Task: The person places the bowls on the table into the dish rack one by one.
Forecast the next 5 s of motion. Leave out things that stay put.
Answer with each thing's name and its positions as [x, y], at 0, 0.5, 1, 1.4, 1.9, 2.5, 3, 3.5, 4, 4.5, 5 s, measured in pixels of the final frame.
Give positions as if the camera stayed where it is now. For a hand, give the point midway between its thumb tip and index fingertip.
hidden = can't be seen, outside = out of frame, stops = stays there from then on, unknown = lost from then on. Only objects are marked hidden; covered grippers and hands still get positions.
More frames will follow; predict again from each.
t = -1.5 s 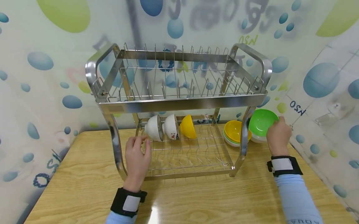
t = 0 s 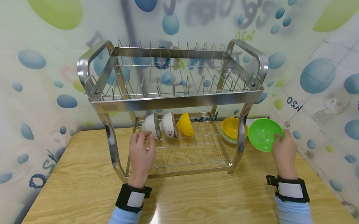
green plastic bowl: [265, 134] [268, 134] [261, 138] [247, 144] [226, 147] [203, 150] [193, 151] [187, 150] [186, 150] [185, 150] [184, 147]
left hand: [148, 135] [152, 134] [158, 133] [163, 134] [171, 136] [174, 138] [175, 138] [173, 137] [174, 139] [174, 140] [171, 138]
right hand: [278, 133] [282, 131] [273, 131] [257, 135] [235, 138] [212, 140] [201, 141] [194, 138] [194, 139] [195, 139] [222, 146]

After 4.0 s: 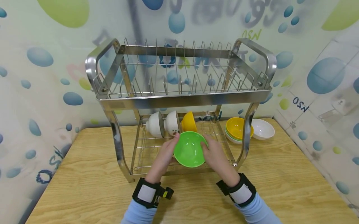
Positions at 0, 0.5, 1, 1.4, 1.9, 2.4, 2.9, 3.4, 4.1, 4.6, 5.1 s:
green plastic bowl: [190, 149] [190, 149] [189, 146] [187, 145] [184, 144] [185, 142] [195, 132] [206, 119] [211, 114] [213, 111] [214, 112]
left hand: [179, 138] [179, 139] [176, 137] [173, 136] [171, 136] [171, 134] [183, 125] [199, 113] [211, 104] [211, 114] [209, 112]
right hand: [198, 138] [200, 138] [227, 145] [244, 147] [236, 154] stops

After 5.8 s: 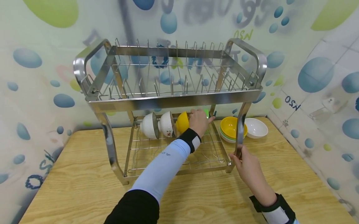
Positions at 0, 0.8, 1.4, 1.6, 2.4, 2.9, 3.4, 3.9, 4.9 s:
green plastic bowl: [206, 116] [206, 121] [207, 122] [207, 122] [201, 124] stops
left hand: [204, 116] [206, 123] [206, 123] [207, 123] [205, 121] [208, 136] [199, 143] [181, 147] [149, 148]
right hand: [230, 154] [230, 154] [230, 154] [230, 154] [230, 154] [227, 151] [234, 143] [244, 139] [270, 131]

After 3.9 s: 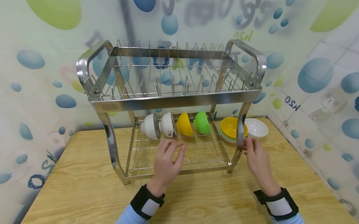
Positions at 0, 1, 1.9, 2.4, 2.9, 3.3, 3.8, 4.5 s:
plain white bowl: [256, 128] [256, 128] [256, 129] [258, 128] [261, 128] [263, 127] [264, 130] [271, 132]
left hand: [182, 146] [150, 148] [144, 149] [144, 146] [146, 143] [150, 141] [155, 140] [162, 141]
right hand: [244, 139] [270, 132] [263, 136] unknown

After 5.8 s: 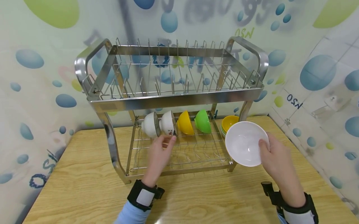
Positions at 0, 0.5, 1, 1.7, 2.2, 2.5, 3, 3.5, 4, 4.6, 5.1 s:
plain white bowl: [247, 144] [228, 147] [210, 149] [195, 149] [190, 150] [189, 150] [186, 148] [181, 145] [179, 144] [175, 144] [161, 146]
left hand: [171, 137] [175, 137] [177, 138] [178, 139] [179, 138] [178, 137] [173, 135] [167, 132] [164, 132] [160, 132] [150, 137]
right hand: [258, 136] [238, 137] [220, 139] [205, 138] [198, 139] [197, 140] [202, 142] [228, 145] [237, 145] [233, 147] [234, 147]

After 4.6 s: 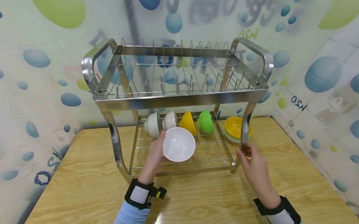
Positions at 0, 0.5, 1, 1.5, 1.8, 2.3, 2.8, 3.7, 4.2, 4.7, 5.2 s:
plain white bowl: [178, 144] [164, 146] [154, 145] [151, 146] [152, 147] [155, 148] [155, 148] [155, 149] [155, 149] [159, 150] [159, 150]
left hand: [163, 132] [154, 137] [147, 138] [146, 139] [148, 142] [150, 143] [151, 144] [150, 146] [149, 144] [160, 140] [163, 145]
right hand: [236, 148] [237, 148] [237, 149] [237, 149] [237, 150] [237, 150] [237, 149] [237, 149] [237, 149] [240, 144] [250, 133]

